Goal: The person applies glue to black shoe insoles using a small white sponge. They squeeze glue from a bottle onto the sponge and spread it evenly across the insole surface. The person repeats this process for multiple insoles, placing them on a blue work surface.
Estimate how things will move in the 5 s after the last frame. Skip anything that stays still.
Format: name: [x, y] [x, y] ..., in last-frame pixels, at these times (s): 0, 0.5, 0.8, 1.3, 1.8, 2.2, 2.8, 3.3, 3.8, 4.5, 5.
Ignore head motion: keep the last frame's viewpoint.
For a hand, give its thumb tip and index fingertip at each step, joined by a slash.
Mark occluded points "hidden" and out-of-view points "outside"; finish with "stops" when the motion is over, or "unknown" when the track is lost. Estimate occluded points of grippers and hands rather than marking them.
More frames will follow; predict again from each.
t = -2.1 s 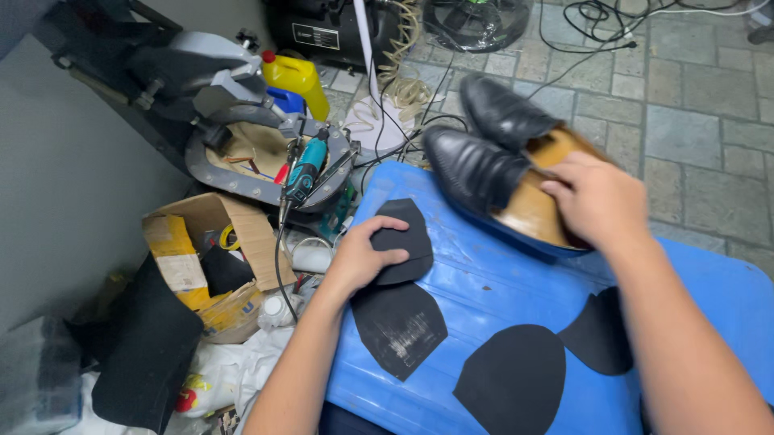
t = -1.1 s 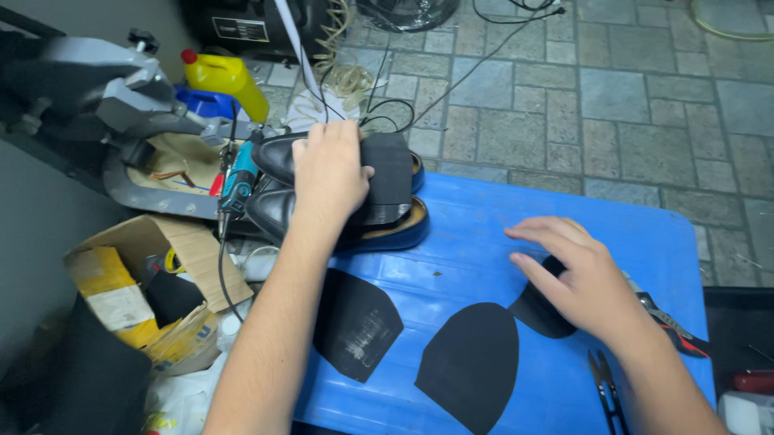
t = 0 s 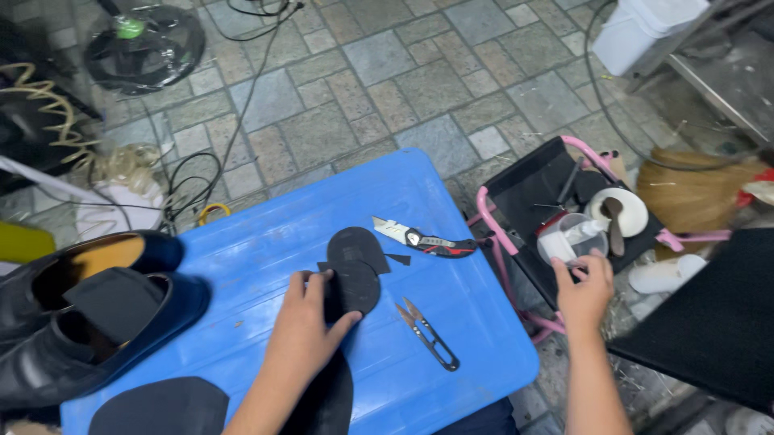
clear plastic cup with small dropper bottle: [572, 239] [357, 203] [228, 240] [213, 239] stops
small white sponge: [556, 248] [353, 218] [238, 252] [223, 251] stops
white bowl with wooden spoon: [617, 213] [617, 213] [617, 213] [617, 213] [617, 213] [617, 213] [629, 205] [564, 147] [279, 212] [284, 187] [284, 187]
pink and black folding chair: [629, 254] [629, 254] [629, 254] [629, 254] [629, 254] [629, 254] [629, 254] [629, 254] [629, 254] [629, 254] [680, 242]
black rubber heel piece: [352, 288] [371, 287] stops
left hand: [359, 316]/[329, 271] [345, 345]/[329, 316] [251, 340]/[237, 331] [209, 335]/[198, 326] [223, 303]/[198, 287] [216, 280]/[201, 273] [209, 296]/[187, 285] [268, 301]/[261, 284] [275, 304]/[271, 290] [290, 299]/[285, 284] [356, 278]/[355, 262]
right hand: [555, 261]/[575, 261] [373, 244]/[387, 223] [251, 269]/[257, 244] [280, 241]/[266, 180] [560, 225]/[578, 212] [606, 268]/[644, 264] [591, 212]/[674, 195] [536, 184]/[607, 103] [308, 251]/[246, 162] [557, 309]/[555, 310] [587, 294]/[591, 277]

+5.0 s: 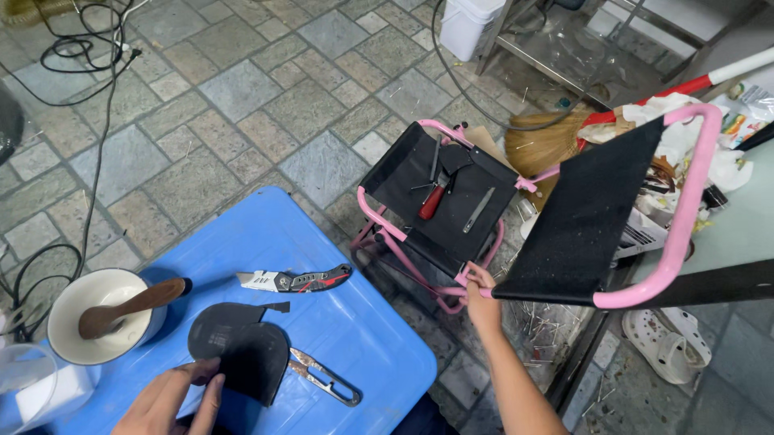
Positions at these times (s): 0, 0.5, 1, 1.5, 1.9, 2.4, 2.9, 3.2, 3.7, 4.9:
pink and black folding chair: [514, 217] [502, 188] [508, 194] [521, 197] [518, 207] [508, 204] stops
bunch of hand tools with red-handled awl and pen: [438, 193] [438, 193] [438, 193] [438, 193] [438, 193] [458, 233] [458, 240] [483, 227] [461, 210] [476, 227]
left hand: [220, 377]/[211, 361] [226, 386]/[219, 370] [232, 402]/[226, 389] [259, 392]/[255, 375] [262, 395]/[262, 375] [237, 416]/[239, 396] [228, 416]/[230, 396] [222, 424]/[225, 403] [214, 423]/[214, 403] outside/[180, 431]
right hand: [470, 281]/[469, 264] [495, 242]/[506, 241] [431, 224]/[430, 231] [490, 262]/[488, 270] [510, 272]/[512, 285] [468, 214]/[478, 197] [452, 250]/[460, 227] [480, 241]/[493, 230] [462, 215]/[468, 211] [453, 245]/[474, 238]

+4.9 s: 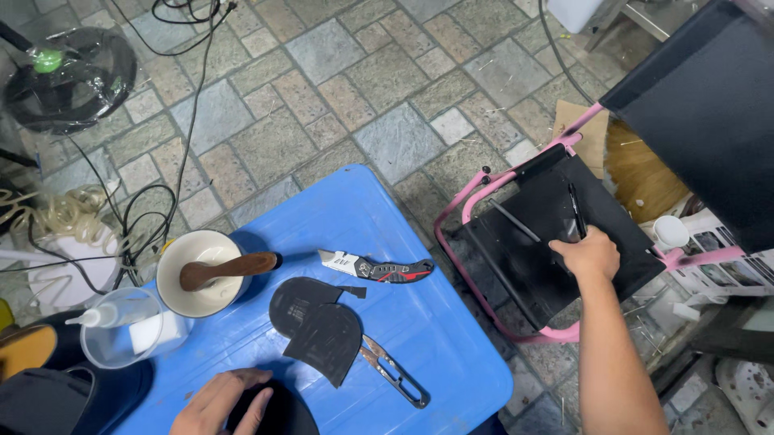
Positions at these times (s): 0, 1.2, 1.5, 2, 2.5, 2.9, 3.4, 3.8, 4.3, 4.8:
bunch of hand tools with red-handled awl and pen: [577, 227] [317, 204] [280, 225] [307, 213] [322, 193] [298, 218] [312, 220] [309, 219] [306, 222] [280, 260]
left hand: [267, 392]/[262, 377] [235, 422]/[231, 407] [227, 423]/[225, 410] [227, 420]/[226, 407] [227, 419]/[225, 408] [224, 420]/[223, 409] [225, 418]/[224, 407] [220, 420]/[219, 410] [215, 420]/[213, 411] [209, 421]/[208, 419]
right hand: [548, 244]/[574, 240] [344, 226]/[350, 202] [299, 243]/[309, 223] [309, 221]/[308, 219] [320, 197]/[328, 193] [314, 232]/[314, 204] [324, 235]/[309, 210] [331, 226]/[328, 211] [324, 220]/[319, 213] [122, 340]/[80, 314]

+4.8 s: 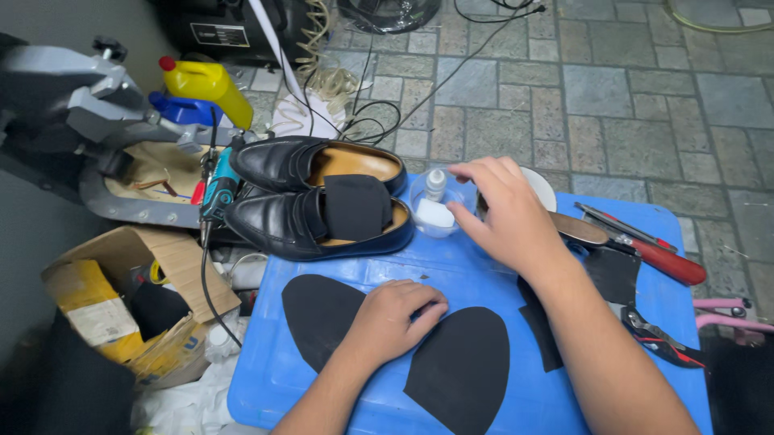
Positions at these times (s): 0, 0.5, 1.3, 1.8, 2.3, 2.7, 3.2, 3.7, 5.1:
small white sponge: [435, 214] [435, 214] [429, 214] [435, 213] [436, 211] [457, 193] [500, 270] [394, 341] [202, 423]
left hand: [443, 310]/[437, 307] [386, 261]/[385, 252] [412, 247]/[412, 218] [438, 233]/[420, 211] [439, 232]/[419, 213] [436, 233]/[420, 205] [451, 271]/[445, 235] [377, 399]/[350, 339] [243, 421]/[212, 389]
right hand: [457, 207]/[458, 170] [466, 199]/[469, 188] [448, 199]/[451, 201] [453, 206]/[453, 208] [454, 210]/[452, 207] [470, 205]/[464, 180] [509, 283]/[501, 265] [432, 327]/[428, 292] outside

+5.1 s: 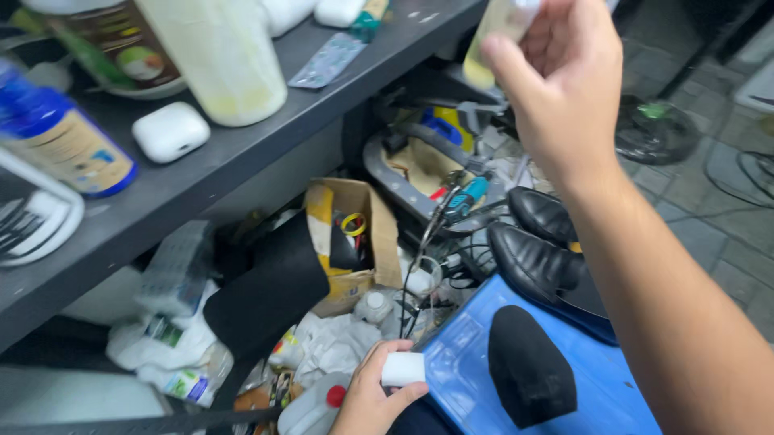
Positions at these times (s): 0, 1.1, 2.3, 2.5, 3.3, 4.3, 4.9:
small white sponge: [403, 369] outside outside outside outside outside outside
small glue squeeze bottle: [498, 39] outside outside outside outside outside outside
left hand: [426, 392]/[412, 348] outside outside outside outside [705, 421]/outside outside
right hand: [495, 55]/[517, 38] outside outside outside outside outside outside

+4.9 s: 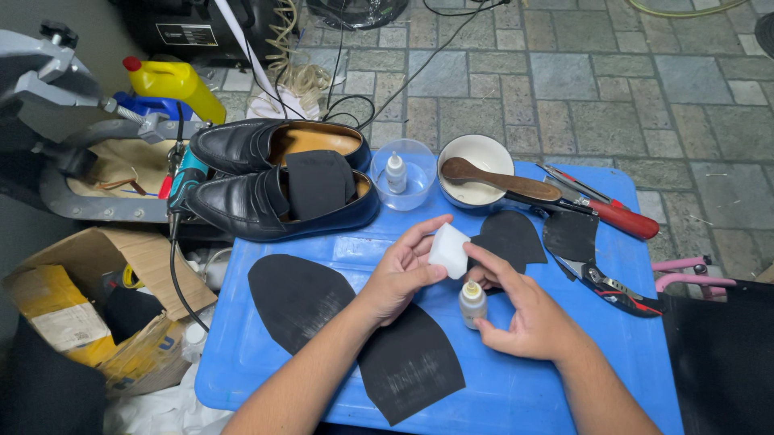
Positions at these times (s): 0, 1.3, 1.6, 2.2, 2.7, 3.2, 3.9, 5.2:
small white sponge: [449, 250] [428, 244] [430, 249] stops
small glue squeeze bottle: [473, 303] [495, 285] [497, 267] [491, 258] [490, 256] [487, 250] [481, 250] [488, 248]
left hand: [443, 271]/[449, 220] [433, 269]/[430, 227] [429, 274]/[423, 234] [427, 278]/[422, 239] stops
right hand: [479, 326]/[467, 246] [491, 305]/[494, 255] [495, 286]/[492, 252] [488, 278]/[489, 242] [490, 275]/[490, 241] [488, 268]/[486, 236] [485, 266]/[481, 235] [497, 263]/[492, 236]

